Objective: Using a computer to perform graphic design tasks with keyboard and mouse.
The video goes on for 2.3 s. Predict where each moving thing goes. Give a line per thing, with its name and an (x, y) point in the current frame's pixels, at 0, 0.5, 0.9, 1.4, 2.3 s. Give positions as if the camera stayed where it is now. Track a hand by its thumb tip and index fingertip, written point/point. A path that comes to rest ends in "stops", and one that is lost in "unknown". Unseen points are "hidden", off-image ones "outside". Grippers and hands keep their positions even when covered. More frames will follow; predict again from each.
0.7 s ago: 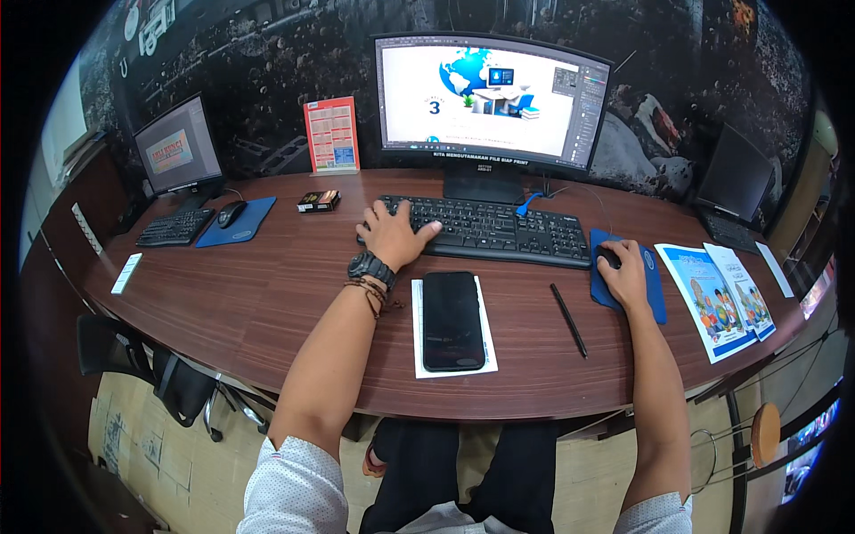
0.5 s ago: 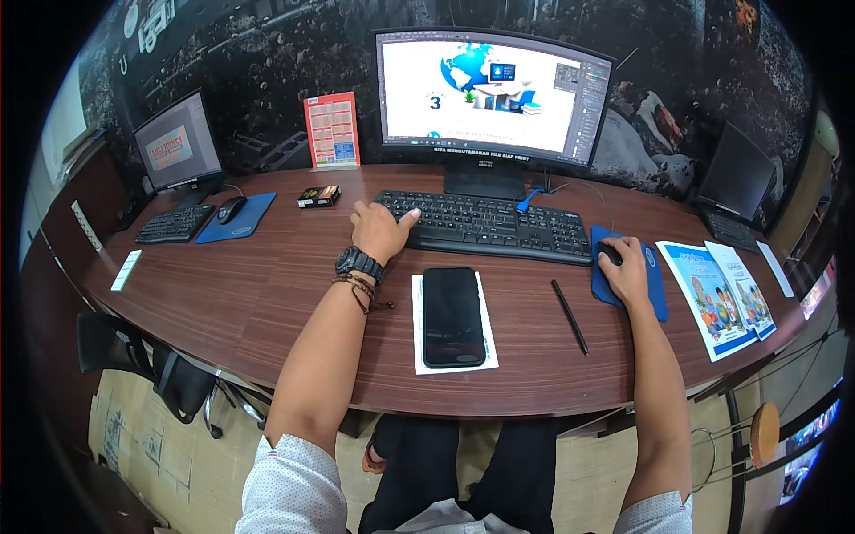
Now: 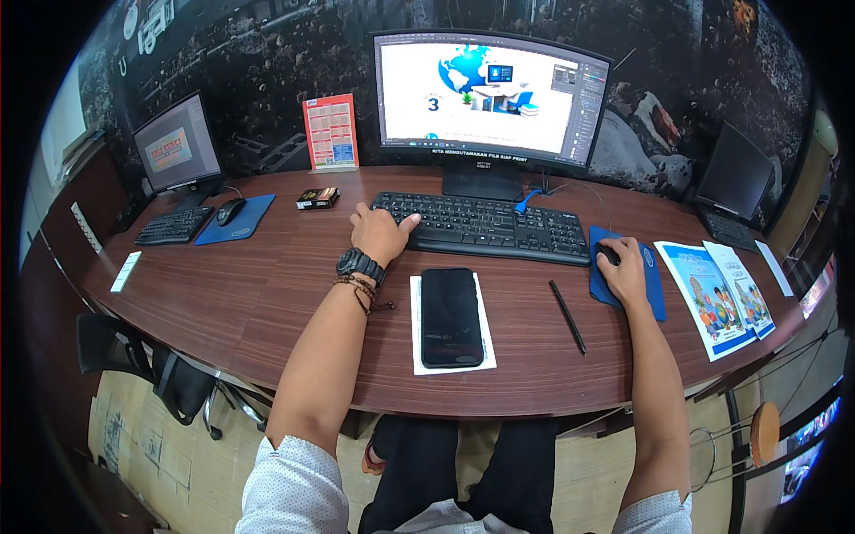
left hand: (417, 218)/(380, 226) (418, 220)/(380, 226) (418, 220)/(383, 226) (410, 227)/(403, 208) (409, 228)/(397, 208)

